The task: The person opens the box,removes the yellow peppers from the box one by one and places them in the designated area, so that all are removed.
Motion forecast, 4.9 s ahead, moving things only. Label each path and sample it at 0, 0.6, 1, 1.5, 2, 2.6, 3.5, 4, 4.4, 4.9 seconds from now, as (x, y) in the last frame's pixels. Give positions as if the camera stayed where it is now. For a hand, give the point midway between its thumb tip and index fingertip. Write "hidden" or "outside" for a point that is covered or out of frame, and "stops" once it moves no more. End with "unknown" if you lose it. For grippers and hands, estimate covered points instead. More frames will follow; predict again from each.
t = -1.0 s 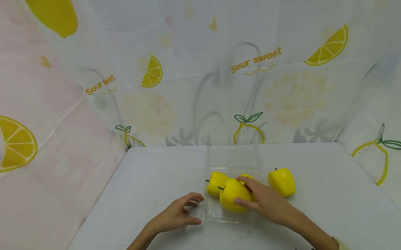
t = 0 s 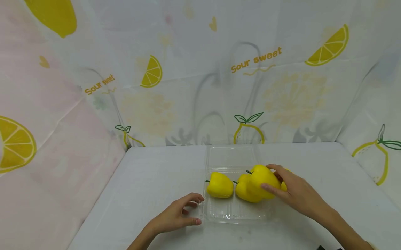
yellow bell pepper: (264, 181) (280, 176) (292, 171) (301, 168) (307, 171) (303, 177) stops
right hand: (261, 178) (280, 171) (293, 166) (303, 163) (310, 166) (306, 171) (307, 170) (292, 170) (277, 173) (263, 179)

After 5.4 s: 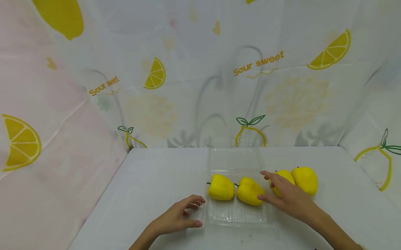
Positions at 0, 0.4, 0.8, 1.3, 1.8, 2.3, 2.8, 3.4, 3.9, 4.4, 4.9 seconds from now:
yellow bell pepper: (251, 192) (251, 192) (251, 192) (251, 191) (250, 191) (251, 189) (259, 185) (272, 181) (283, 184) (294, 191) (296, 202)
right hand: (256, 186) (250, 187) (245, 189) (245, 192) (245, 193) (246, 190) (253, 185) (267, 181) (279, 186) (289, 191) (293, 203)

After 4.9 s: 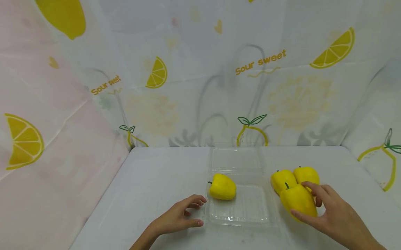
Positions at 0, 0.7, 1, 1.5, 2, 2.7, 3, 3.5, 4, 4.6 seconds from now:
yellow bell pepper: (298, 202) (296, 213) (296, 215) (295, 215) (293, 213) stops
right hand: (295, 203) (293, 210) (292, 211) (291, 210) (290, 209) (290, 206) (286, 202) (271, 194) (254, 189) (240, 189)

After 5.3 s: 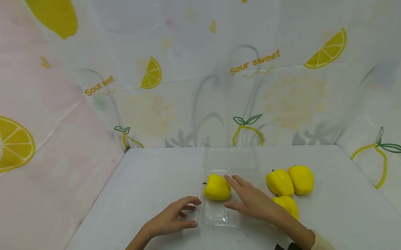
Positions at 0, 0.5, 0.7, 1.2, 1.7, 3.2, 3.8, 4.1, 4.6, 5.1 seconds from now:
yellow bell pepper: (217, 187) (217, 187) (217, 187) (216, 187) (217, 188) (236, 186) (251, 184) (259, 184) (270, 184) (283, 185)
right hand: (221, 191) (217, 190) (215, 189) (214, 189) (214, 190) (234, 187) (249, 185) (257, 185) (269, 185) (281, 186)

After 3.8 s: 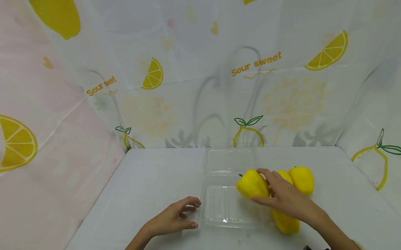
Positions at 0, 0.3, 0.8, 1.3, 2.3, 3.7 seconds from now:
yellow bell pepper: (253, 185) (260, 185) (271, 185) (284, 186) (306, 196) (314, 213)
right hand: (250, 186) (258, 186) (270, 186) (283, 187) (307, 193) (315, 215)

